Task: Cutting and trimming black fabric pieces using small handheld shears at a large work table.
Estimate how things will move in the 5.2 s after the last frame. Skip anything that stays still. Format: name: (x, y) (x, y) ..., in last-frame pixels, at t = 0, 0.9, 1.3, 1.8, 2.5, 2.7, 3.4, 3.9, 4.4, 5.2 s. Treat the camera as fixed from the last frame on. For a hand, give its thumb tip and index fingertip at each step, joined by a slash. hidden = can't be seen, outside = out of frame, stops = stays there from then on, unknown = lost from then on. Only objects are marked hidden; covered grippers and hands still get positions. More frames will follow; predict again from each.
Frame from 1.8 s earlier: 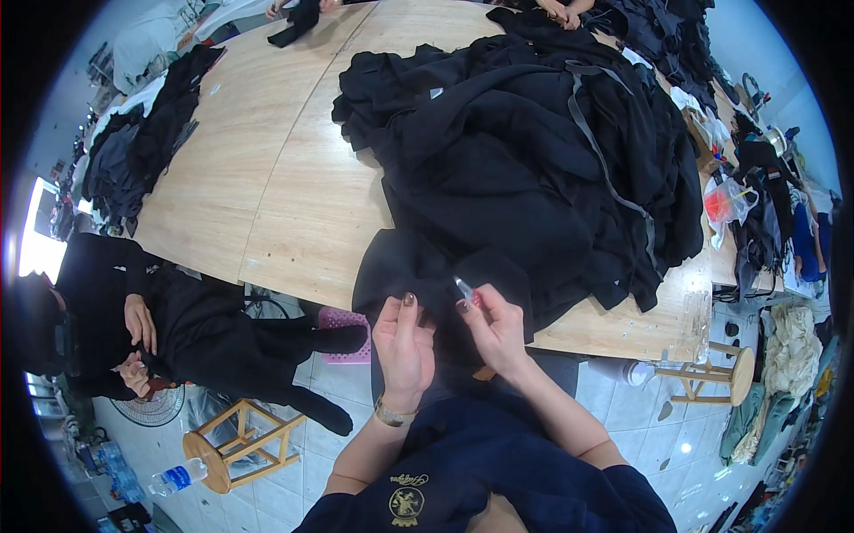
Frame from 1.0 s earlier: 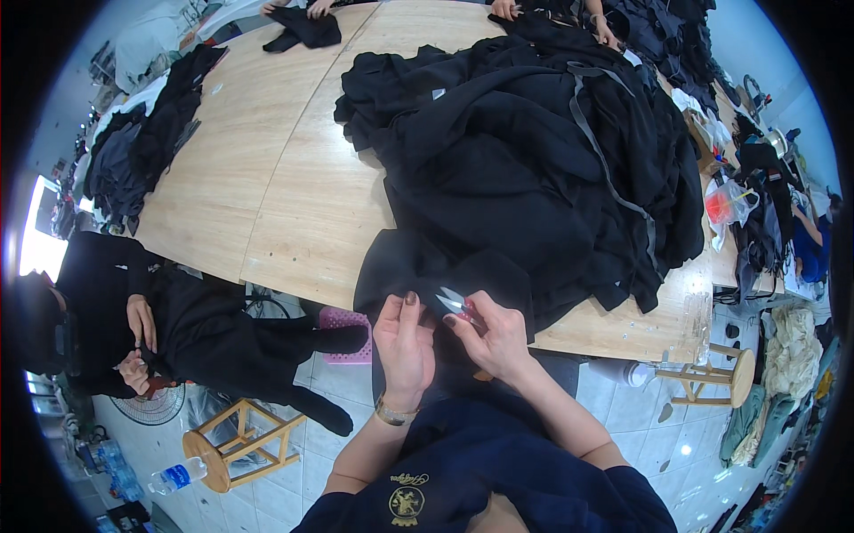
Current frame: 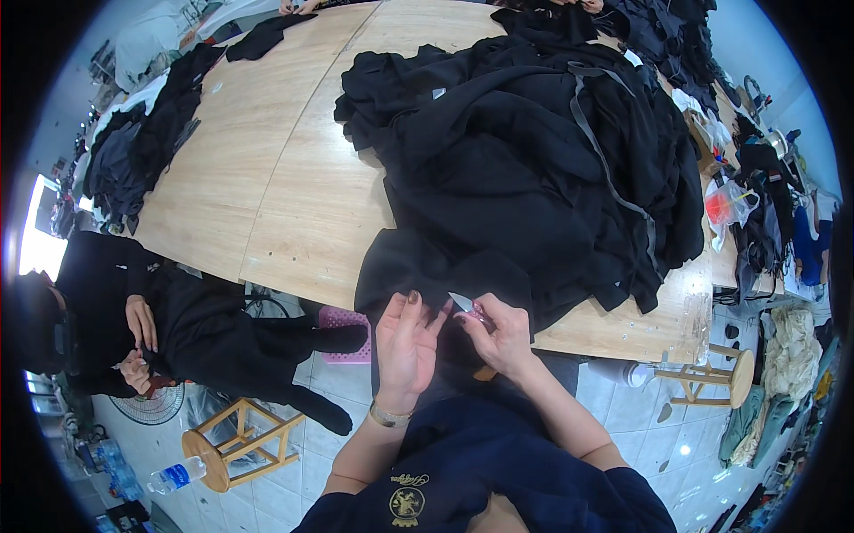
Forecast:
red-handled thread snips: (468, 308) (462, 299) (469, 289) (468, 282) (473, 280) (452, 299) (460, 306) (466, 301) (457, 304) (439, 264)
black garment: (440, 277) (440, 274) (437, 277) (437, 276) (436, 276) (437, 275) (441, 277) (441, 276) (440, 276) (419, 285)
left hand: (411, 298)/(420, 287) (431, 304)/(434, 314) (418, 295)/(419, 301) (422, 301)/(423, 311) (416, 297)/(417, 305) (422, 299)/(424, 309) (404, 296)/(408, 297) (410, 295)/(411, 307) (407, 296)/(411, 298) (454, 330)/(451, 318)
right hand: (456, 318)/(474, 315) (455, 303)/(455, 286) (451, 302)/(464, 295) (452, 295)/(451, 286) (453, 295)/(453, 288) (452, 299)/(450, 284) (451, 317)/(468, 315) (453, 315)/(464, 313) (449, 319)/(464, 310) (433, 295)/(453, 280)

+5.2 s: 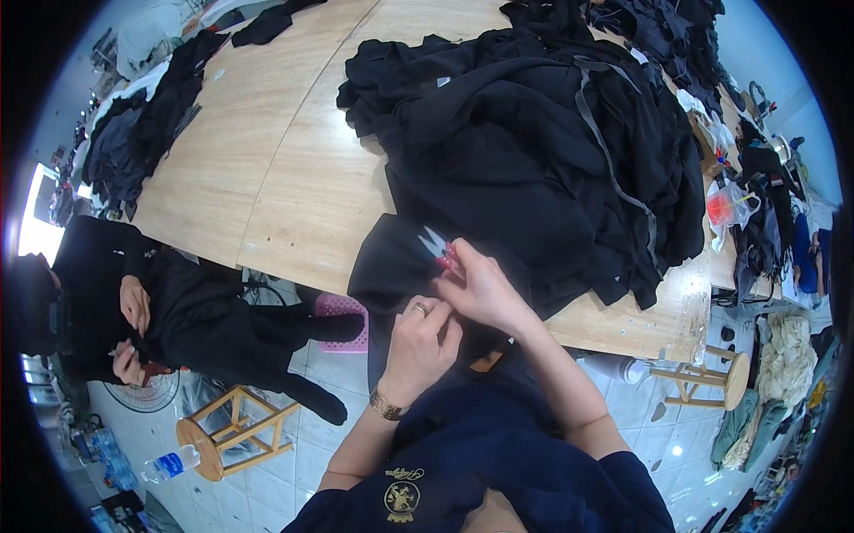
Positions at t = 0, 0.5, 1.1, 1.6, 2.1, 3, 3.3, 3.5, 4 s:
red-handled thread snips: (442, 252) (500, 241) (432, 230) (524, 251) (458, 276) (500, 272) (464, 282) (456, 279) (477, 261)
black garment: (420, 273) (437, 268) (423, 272) (441, 251) stops
left hand: (454, 319)/(452, 307) (433, 299)/(460, 308) (443, 309)/(447, 291) (380, 272)/(405, 257) (416, 282)/(407, 258) (408, 278)/(401, 264) (406, 277)/(400, 262) (410, 280)/(402, 262) (412, 278)/(409, 263)
right hand: (434, 284)/(455, 268) (467, 253)/(487, 263) (429, 269)/(442, 248) (486, 265)/(505, 266) (441, 280)/(448, 256) (467, 275)/(474, 280) (455, 296)/(477, 290) (448, 294)/(472, 288) (457, 273)/(466, 261)

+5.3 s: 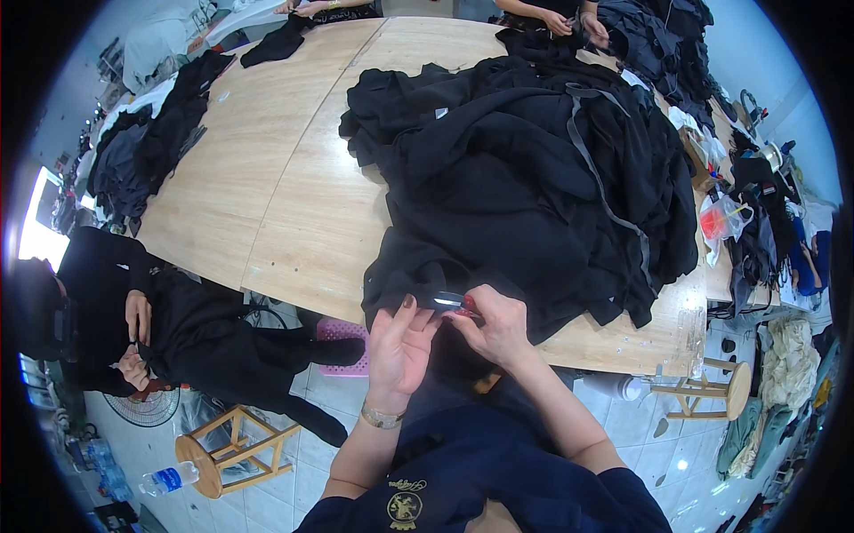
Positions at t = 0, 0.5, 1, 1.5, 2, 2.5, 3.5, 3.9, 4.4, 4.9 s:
red-handled thread snips: (456, 302) (449, 304) (464, 295) (448, 303) (452, 303) (450, 304) (474, 290) (472, 279) (453, 302) (471, 291)
left hand: (404, 301)/(410, 284) (413, 302)/(411, 292) (414, 302)/(411, 282) (420, 306)/(405, 285) (424, 307)/(401, 286) (425, 308)/(404, 287) (405, 304)/(396, 283) stops
right hand: (447, 315)/(470, 305) (441, 315)/(468, 306) (453, 307)/(471, 303) (443, 317)/(470, 311) (448, 318)/(468, 314) (445, 319)/(460, 316) (450, 292)/(457, 291) (447, 286)/(450, 287) (445, 305)/(445, 290) (453, 295)/(453, 289)

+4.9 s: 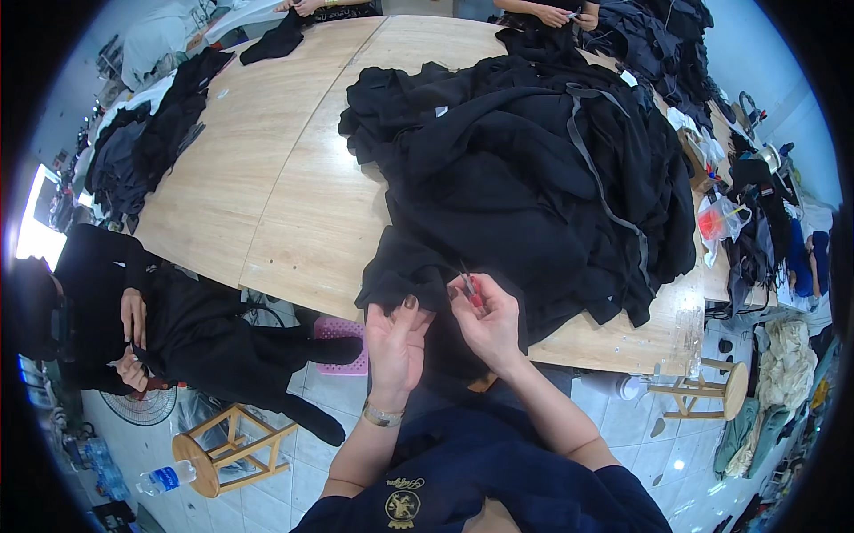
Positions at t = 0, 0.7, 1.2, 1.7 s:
red-handled thread snips: (471, 289) (463, 310) (471, 288) (491, 266)
black garment: (435, 270) (436, 269) (433, 272) (440, 292)
left hand: (409, 299)/(401, 280) (402, 298)/(401, 279) (392, 293)/(393, 283) (384, 293)/(365, 275)
right hand: (452, 293)/(453, 287) (445, 309)/(457, 280) (453, 287)/(452, 279) (473, 274)/(461, 281)

